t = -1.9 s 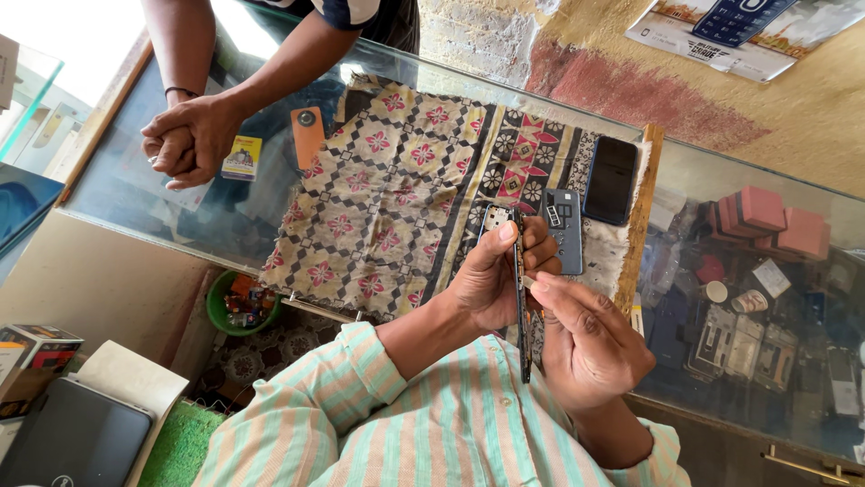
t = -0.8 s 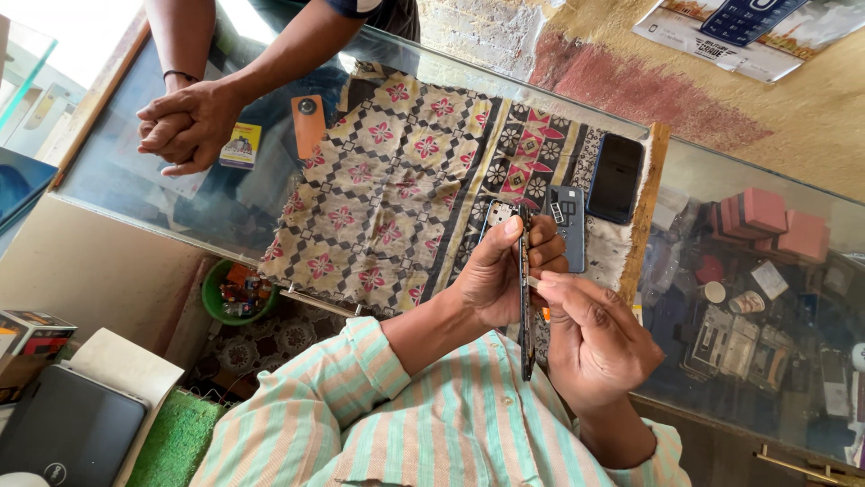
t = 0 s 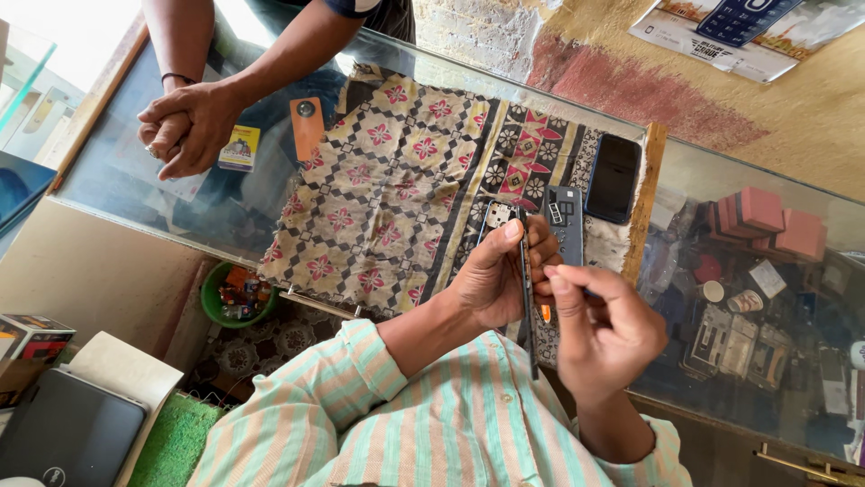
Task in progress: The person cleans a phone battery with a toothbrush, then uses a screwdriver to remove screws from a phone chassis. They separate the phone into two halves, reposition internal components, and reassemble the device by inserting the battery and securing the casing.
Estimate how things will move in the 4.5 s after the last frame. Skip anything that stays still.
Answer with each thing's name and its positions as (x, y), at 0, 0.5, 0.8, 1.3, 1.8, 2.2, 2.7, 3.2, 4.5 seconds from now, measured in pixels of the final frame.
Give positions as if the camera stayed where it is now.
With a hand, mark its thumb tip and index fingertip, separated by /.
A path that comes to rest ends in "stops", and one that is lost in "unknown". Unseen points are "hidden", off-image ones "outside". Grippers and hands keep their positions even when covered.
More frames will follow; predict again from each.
black smartphone with open back: (527, 294) (510, 262) (478, 248) (471, 249) (495, 269) (507, 269) (534, 294) (503, 251) (470, 242)
small metal pry blade: (549, 275) (570, 276) (576, 276) stops
left hand: (514, 225)/(526, 241) (500, 218)/(503, 210) (475, 212)/(474, 203) (468, 218)/(468, 210) (474, 295)/(494, 269) (473, 297)/(491, 249) (498, 290)/(503, 265) (493, 246)/(485, 247) (474, 213)/(472, 213)
right hand: (562, 273)/(571, 265) (581, 252)/(570, 241) (574, 274)/(575, 265) (507, 283)/(503, 253) (522, 263)/(508, 255) (527, 264)/(522, 255) (517, 299)/(533, 278) (511, 269)/(513, 250) (512, 298)/(529, 299)

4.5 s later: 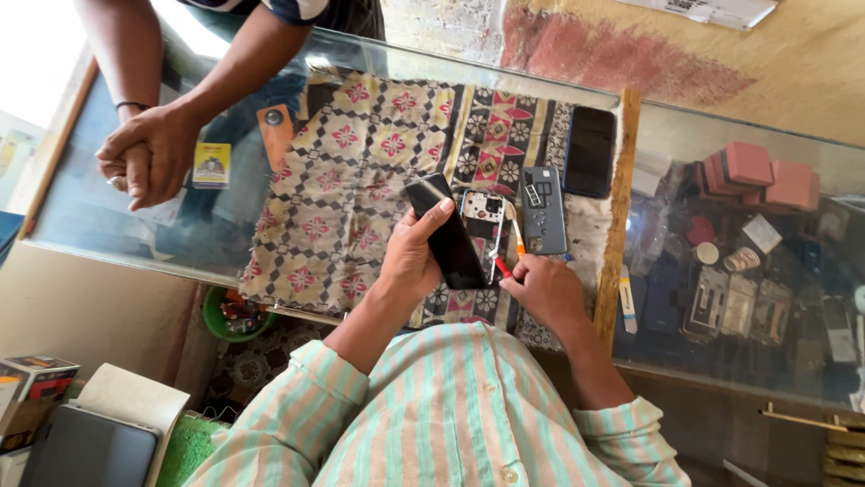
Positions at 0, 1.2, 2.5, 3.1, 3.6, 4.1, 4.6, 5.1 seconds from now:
black smartphone with open back: (447, 233) (472, 245) (471, 257) (480, 249) (488, 243) stops
red and white screwdriver: (504, 269) (571, 243) (571, 238) (579, 232) (579, 225) stops
left hand: (446, 203)/(446, 203) (470, 216)/(469, 214) (481, 220)/(478, 216) (506, 220)/(496, 218) (519, 218)/(510, 214) stops
right hand: (502, 283)/(519, 281) (535, 244)/(560, 227) (536, 244)/(557, 228) (556, 235)/(571, 223) (563, 226)/(572, 218) (559, 229)/(567, 217) stops

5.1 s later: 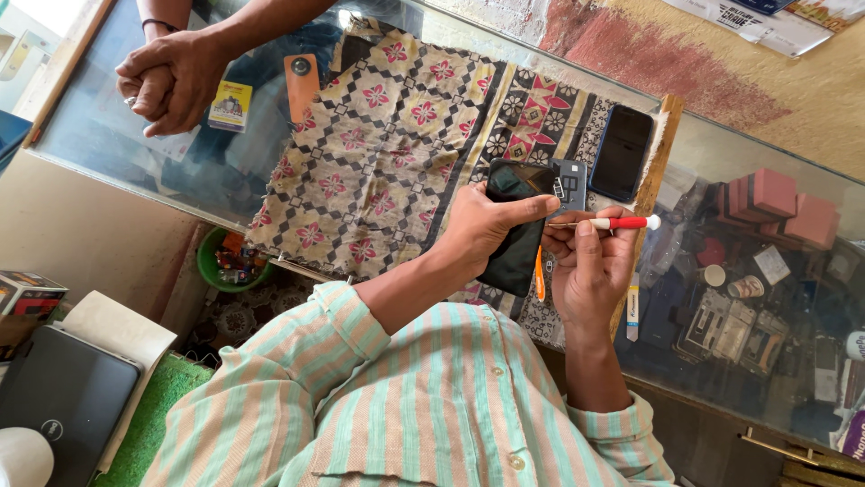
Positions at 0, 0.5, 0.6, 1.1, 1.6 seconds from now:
red and white screwdriver: (608, 223) (610, 223) (611, 224) (619, 261) (616, 271)
left hand: (551, 204)/(537, 203) (549, 204)/(539, 199) (549, 204)/(539, 201) (535, 220)/(531, 218) (530, 221)/(527, 219)
right hand: (589, 224)/(598, 212) (589, 223)/(598, 213) (590, 224)/(599, 214) (588, 255)/(614, 244) (575, 259)/(609, 253)

